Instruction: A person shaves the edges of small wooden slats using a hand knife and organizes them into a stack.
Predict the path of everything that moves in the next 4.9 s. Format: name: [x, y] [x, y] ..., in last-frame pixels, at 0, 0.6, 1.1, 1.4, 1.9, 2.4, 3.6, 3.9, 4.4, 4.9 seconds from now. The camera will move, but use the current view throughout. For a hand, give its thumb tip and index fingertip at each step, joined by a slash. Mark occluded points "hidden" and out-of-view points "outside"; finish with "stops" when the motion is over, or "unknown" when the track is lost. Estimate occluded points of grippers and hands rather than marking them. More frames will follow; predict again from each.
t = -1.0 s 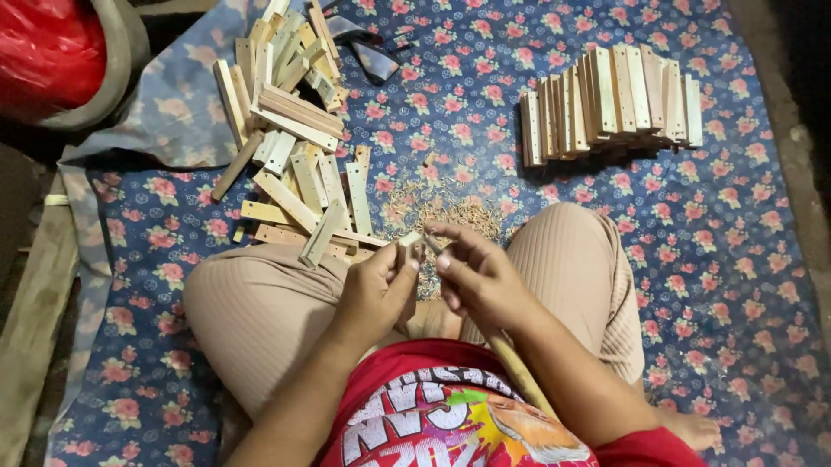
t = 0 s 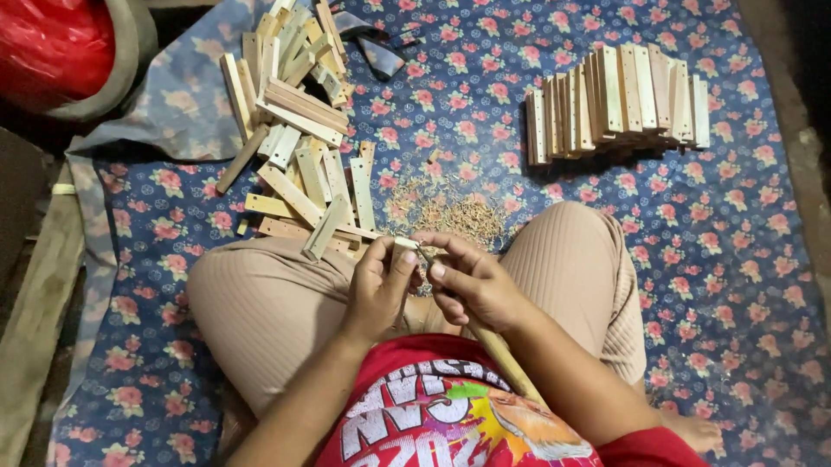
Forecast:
knife with long wooden handle: [490, 340] [497, 335] [490, 341] [486, 342] [492, 332] [488, 338] [513, 332] [558, 322] [639, 258] [629, 211]
pale wooden slat with holes: [408, 263] [410, 295] [414, 281] [409, 277] [409, 281] [408, 274] [405, 290] [470, 200] [615, 158] [667, 100]
left hand: [410, 253]/[416, 254] [407, 267]/[400, 254] [412, 259]/[421, 237] [415, 267]/[408, 242] [415, 260]/[409, 244] [415, 255]/[423, 253] [375, 229]/[411, 232] [438, 152]/[470, 163] [636, 95]/[627, 128] [650, 128]/[658, 116]
right hand: [437, 269]/[423, 238] [450, 256]/[434, 242] [436, 270]/[427, 241] [429, 275]/[422, 238] [443, 259]/[428, 239] [439, 272]/[422, 244] [462, 264]/[458, 237] [524, 237]/[516, 218] [652, 182]/[659, 173] [669, 127]/[679, 126]

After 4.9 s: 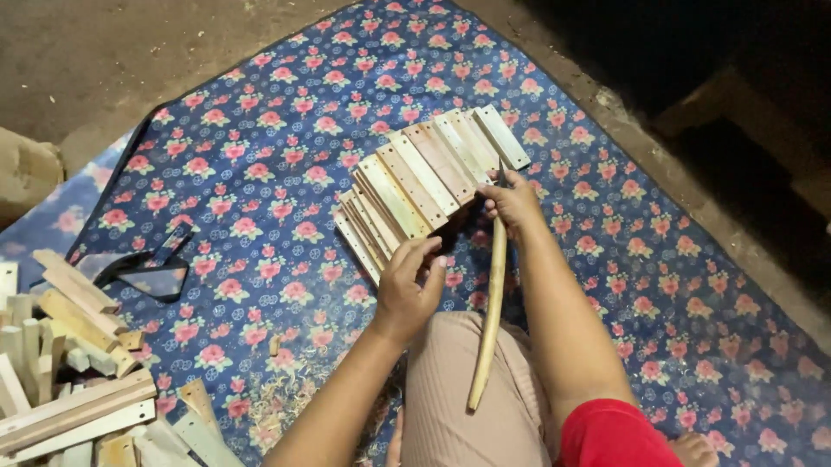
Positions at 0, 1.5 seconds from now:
knife with long wooden handle: [496, 285] outside
left hand: [440, 257]/[441, 238] outside
right hand: [479, 186]/[488, 176] outside

